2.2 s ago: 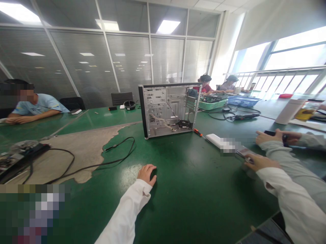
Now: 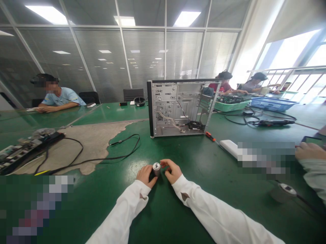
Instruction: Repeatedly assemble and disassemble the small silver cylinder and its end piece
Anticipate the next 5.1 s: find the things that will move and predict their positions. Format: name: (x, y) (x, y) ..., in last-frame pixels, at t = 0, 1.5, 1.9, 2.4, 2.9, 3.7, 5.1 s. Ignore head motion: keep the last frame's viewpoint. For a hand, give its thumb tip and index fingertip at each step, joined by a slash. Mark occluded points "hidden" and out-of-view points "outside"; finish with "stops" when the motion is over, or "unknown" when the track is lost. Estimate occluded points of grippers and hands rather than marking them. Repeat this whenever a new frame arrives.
left hand: (156, 178)/(155, 168) (157, 175)/(153, 166) (153, 170)/(151, 168) (152, 168)/(154, 175) (151, 168)/(153, 169) (154, 172)/(152, 164) (158, 178)/(155, 170)
right hand: (169, 174)/(161, 162) (161, 164)/(164, 161) (163, 169)/(162, 159) (161, 169)/(162, 159) (161, 165)/(162, 161) (161, 164)/(161, 164) (159, 175)/(155, 169)

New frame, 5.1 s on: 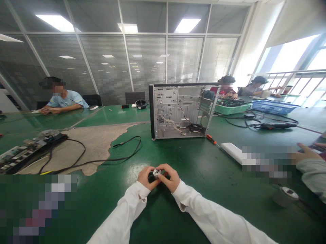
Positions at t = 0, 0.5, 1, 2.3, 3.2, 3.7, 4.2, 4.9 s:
tiny metal end piece: hidden hidden hidden (166, 163) (165, 168) (165, 173) hidden hidden
right hand: (160, 176)/(156, 170) (158, 173)/(156, 172) (159, 171)/(156, 170) (168, 163)/(166, 160) (166, 170)/(165, 168) (169, 177)/(162, 170) (167, 178)/(162, 170) (158, 185)/(159, 174)

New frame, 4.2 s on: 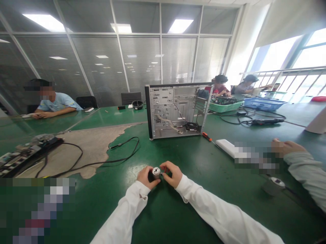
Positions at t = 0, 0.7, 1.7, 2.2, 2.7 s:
small silver cylinder: (156, 174) (157, 175) (186, 197) (303, 220) (290, 198)
left hand: (158, 181)/(154, 172) (157, 184)/(156, 175) (147, 179)/(154, 176) stops
right hand: (166, 176)/(160, 168) (158, 183)/(158, 172) (184, 205)/(182, 192) (285, 217)/(298, 214) (247, 205)/(246, 192)

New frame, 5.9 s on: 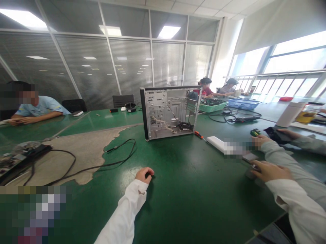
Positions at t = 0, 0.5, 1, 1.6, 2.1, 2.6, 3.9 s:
small silver cylinder: (254, 170) (230, 158) (155, 167) (156, 165) (155, 167) (152, 165) (153, 163)
left hand: (148, 176)/(153, 174) (148, 176)/(153, 175) (150, 180)/(153, 167) (151, 177)/(153, 169) (156, 177)/(152, 165) (150, 169)/(148, 167) (153, 170)/(149, 167)
right hand: (252, 170)/(251, 163) (227, 162)/(226, 156) (156, 173)/(154, 164) (160, 171)/(155, 163) (156, 167)/(159, 161) (158, 167)/(159, 163) (159, 162)/(159, 159)

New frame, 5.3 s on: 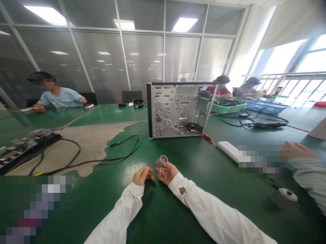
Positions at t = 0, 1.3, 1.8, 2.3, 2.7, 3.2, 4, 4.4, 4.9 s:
small silver cylinder: (162, 161) (154, 168) (151, 172) stops
left hand: (148, 168)/(152, 173) (154, 176)/(152, 168) stops
right hand: (163, 160)/(159, 165) (157, 173)/(156, 162) (156, 170)/(151, 166) (160, 160)/(158, 158) (164, 161)/(163, 157) (164, 163)/(162, 160) (163, 161)/(161, 160) (157, 168)/(157, 165) (159, 165)/(157, 161)

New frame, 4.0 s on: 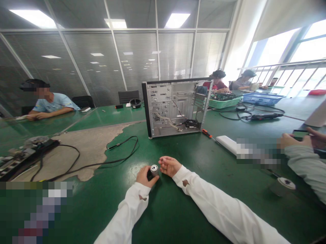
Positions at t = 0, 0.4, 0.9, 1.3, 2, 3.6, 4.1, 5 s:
small silver cylinder: (283, 187) (283, 187) (283, 187) (283, 187) (283, 187) (283, 187) (251, 179) (214, 170)
small silver cylinder: (154, 171) (154, 171) (154, 171) (153, 171) (152, 171) hidden hidden (295, 195)
right hand: (163, 160)/(161, 159) (157, 167)/(158, 165) (159, 165)/(157, 161) (156, 168)/(154, 165) (158, 179)/(153, 162) unknown

